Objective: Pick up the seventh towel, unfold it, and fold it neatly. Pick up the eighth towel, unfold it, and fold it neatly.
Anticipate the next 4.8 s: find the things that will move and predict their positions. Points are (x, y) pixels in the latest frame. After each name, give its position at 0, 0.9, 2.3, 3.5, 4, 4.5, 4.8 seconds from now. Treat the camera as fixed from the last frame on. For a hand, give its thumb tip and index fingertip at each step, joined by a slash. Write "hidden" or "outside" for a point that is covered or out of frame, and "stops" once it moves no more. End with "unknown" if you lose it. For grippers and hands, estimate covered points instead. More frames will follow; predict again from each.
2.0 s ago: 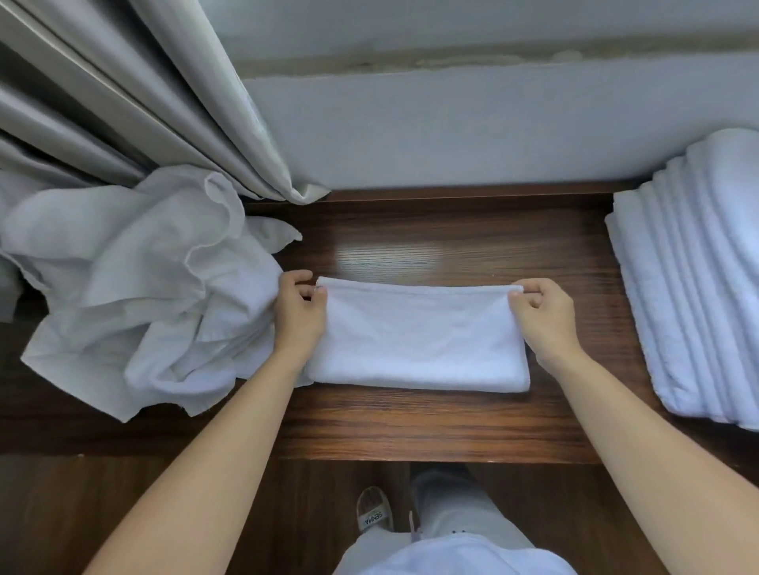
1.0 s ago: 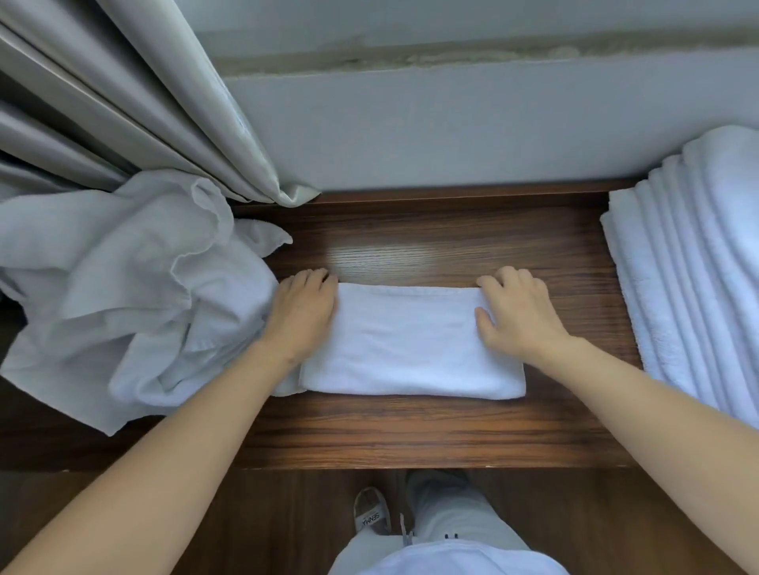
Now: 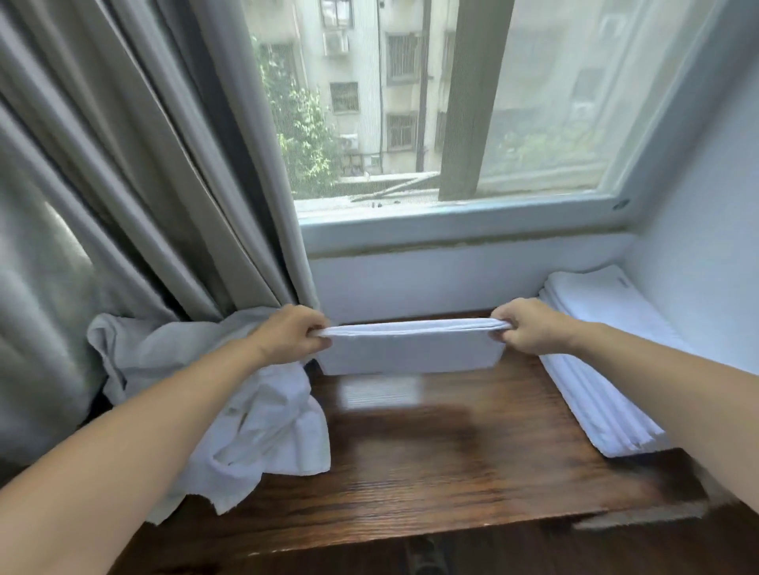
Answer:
white towel: (410, 347) (565, 286) (653, 348) (647, 331) (621, 321) stops
left hand: (327, 341)/(314, 343) (462, 203)/(457, 226) (625, 269)/(611, 265) (657, 339)/(651, 302) (647, 326)/(625, 284) (495, 269)/(474, 267) (375, 299)/(355, 307)
right hand: (498, 334)/(513, 338) (729, 288)/(714, 299) outside (647, 354)/(659, 328) (647, 325)/(644, 324) (505, 250)/(498, 253) (392, 269)/(390, 272)

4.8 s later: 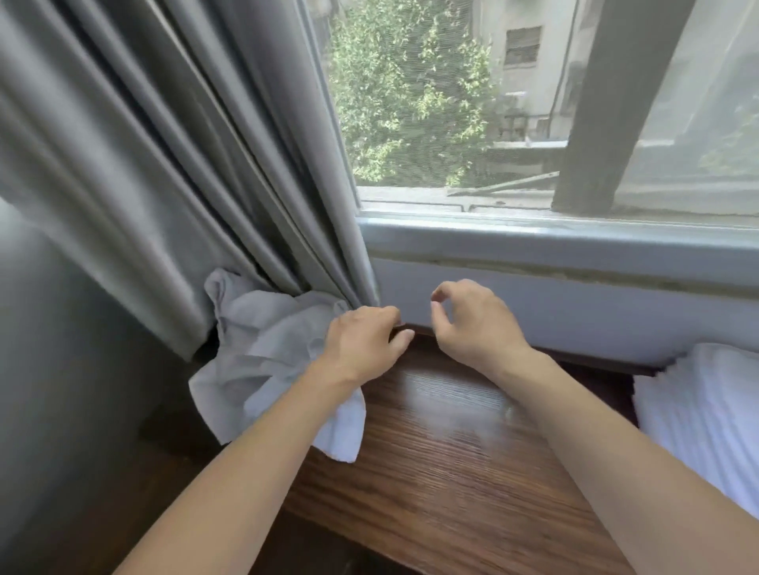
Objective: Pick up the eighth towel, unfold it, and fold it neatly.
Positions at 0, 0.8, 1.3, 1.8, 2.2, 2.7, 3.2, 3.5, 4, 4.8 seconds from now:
white towel: (267, 322) (246, 324) (202, 303) (149, 201) (141, 92) (344, 205) (449, 222) (459, 192) (413, 463) (423, 514)
left hand: (411, 328)/(392, 329) (248, 376)/(248, 365) (169, 242)/(178, 234) (19, 57)/(22, 74) outside outside outside outside (225, 386)/(245, 387) (341, 421)/(318, 442)
right hand: (435, 302)/(436, 301) (282, 329)/(284, 335) (185, 276)/(229, 239) (242, 182)/(234, 189) outside outside outside outside (682, 475)/(682, 505) (550, 479)/(542, 500)

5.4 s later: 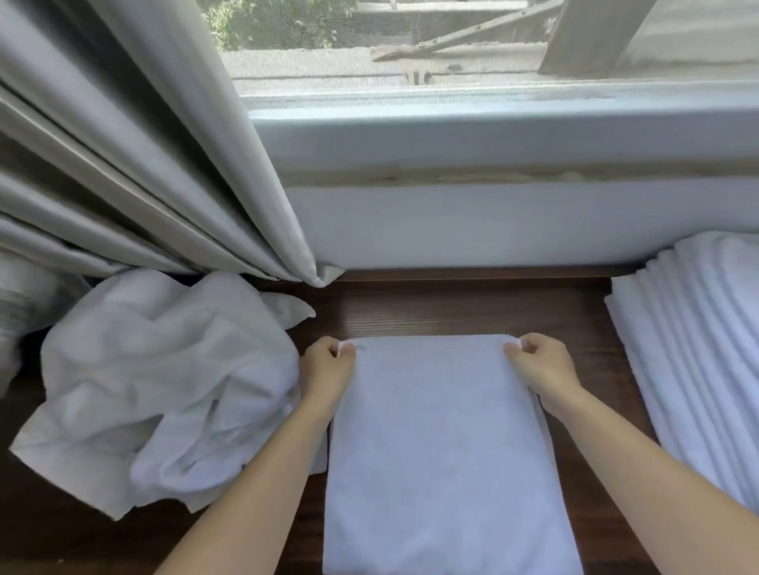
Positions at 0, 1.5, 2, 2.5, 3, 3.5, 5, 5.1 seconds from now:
white towel: (441, 456) (534, 384) (477, 501) (465, 468) (449, 421) stops
left hand: (344, 348)/(345, 362) (261, 308)/(270, 319) (335, 571)/outside (329, 428)/(327, 414) (342, 364)/(333, 356) (343, 441)/(338, 451) (464, 519)/(449, 452) (465, 515)/(448, 449)
right hand: (510, 346)/(514, 360) outside (628, 558)/(632, 574) (590, 425)/(583, 423) (546, 365)/(543, 364) (553, 447)/(554, 465) (481, 475)/(486, 430) (483, 475)/(484, 425)

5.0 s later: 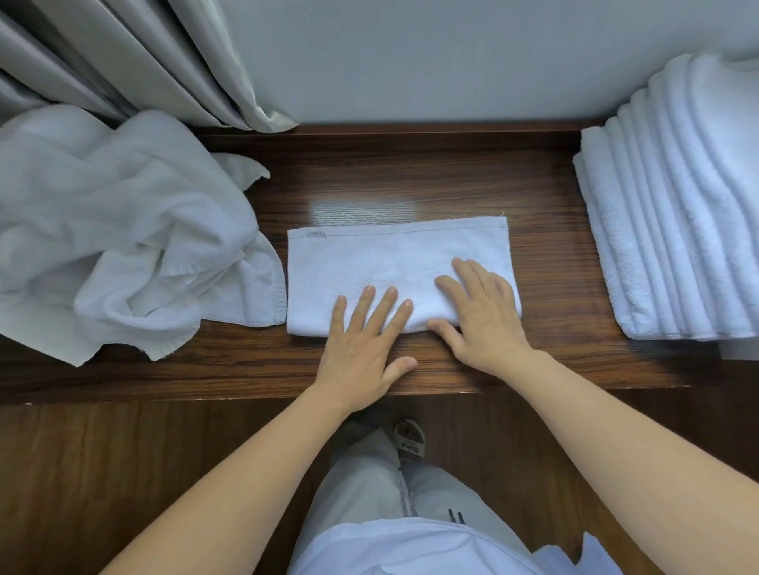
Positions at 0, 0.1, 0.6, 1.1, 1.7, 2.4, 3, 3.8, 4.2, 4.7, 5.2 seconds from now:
white towel: (401, 275) (399, 275) (397, 278) (399, 280) (405, 309) (403, 325) (406, 284) (401, 288) (400, 296) stops
left hand: (414, 355)/(403, 301) (415, 352)/(402, 298) (384, 301)/(373, 284) (368, 252)/(371, 230) (369, 405)/(351, 383) (308, 378)/(296, 386) (305, 221)/(304, 254) (296, 294)/(293, 310) (287, 322)/(286, 323) (367, 317)/(361, 288) (383, 307)/(363, 258)
right hand: (433, 320)/(441, 285) (435, 319)/(440, 280) (414, 246)/(418, 209) (418, 241)/(424, 241) (467, 388)/(474, 386) (515, 351)/(528, 349) (501, 235)/(495, 244) (497, 290)/(506, 312) (509, 309)/(508, 322) (445, 307)/(449, 277) (447, 298)/(455, 252)

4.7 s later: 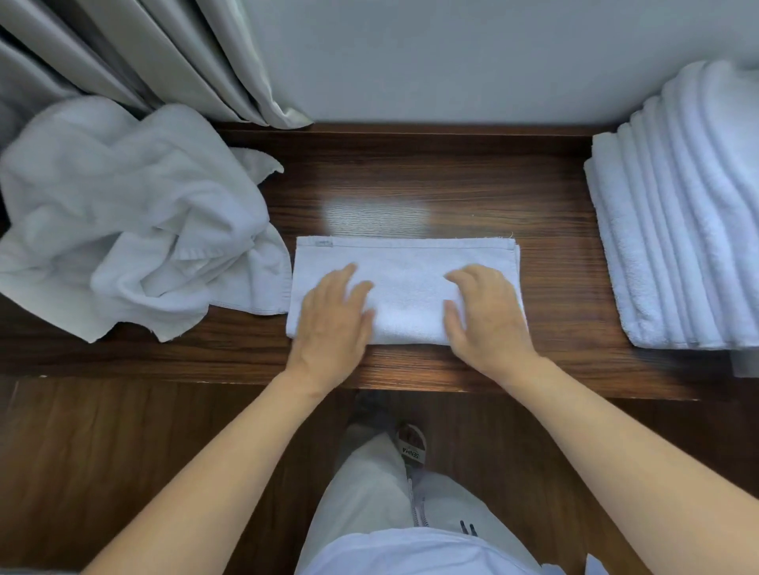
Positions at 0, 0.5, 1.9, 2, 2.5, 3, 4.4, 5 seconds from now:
white towel: (407, 290) (405, 287) (406, 292) (415, 282) hidden hidden outside outside
left hand: (369, 309)/(365, 281) (386, 302)/(369, 253) (327, 251)/(315, 238) (314, 248)/(300, 233) outside outside outside outside
right hand: (447, 304)/(452, 274) (450, 297)/(460, 252) (499, 263)/(518, 256) (521, 255)/(530, 250) unknown

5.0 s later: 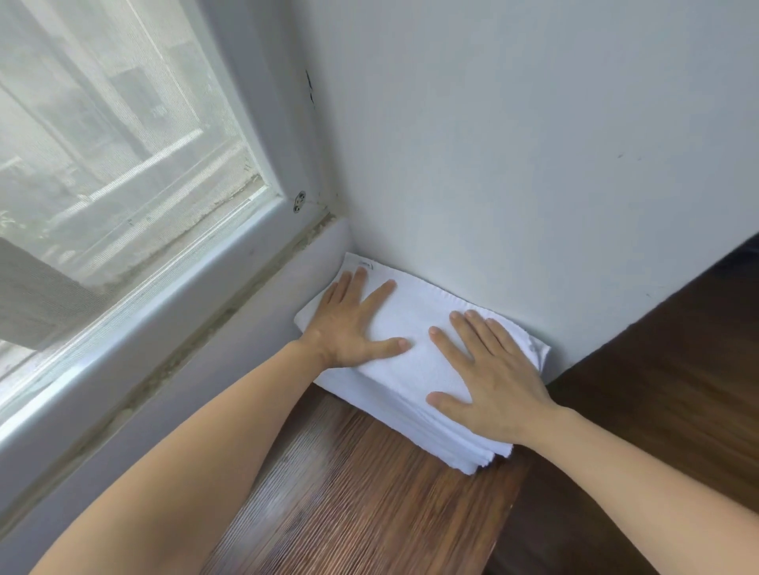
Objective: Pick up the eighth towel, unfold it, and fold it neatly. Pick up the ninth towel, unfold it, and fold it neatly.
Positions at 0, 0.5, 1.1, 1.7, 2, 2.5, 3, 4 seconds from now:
white towel: (420, 344) (418, 345) (396, 559) (396, 559) (396, 559) hidden hidden hidden
left hand: (409, 341)/(391, 280) (422, 326)/(390, 277) (318, 372)/(292, 324) outside outside outside unknown
right hand: (433, 391)/(439, 327) (424, 385)/(430, 324) (325, 341)/(349, 306) outside outside outside unknown

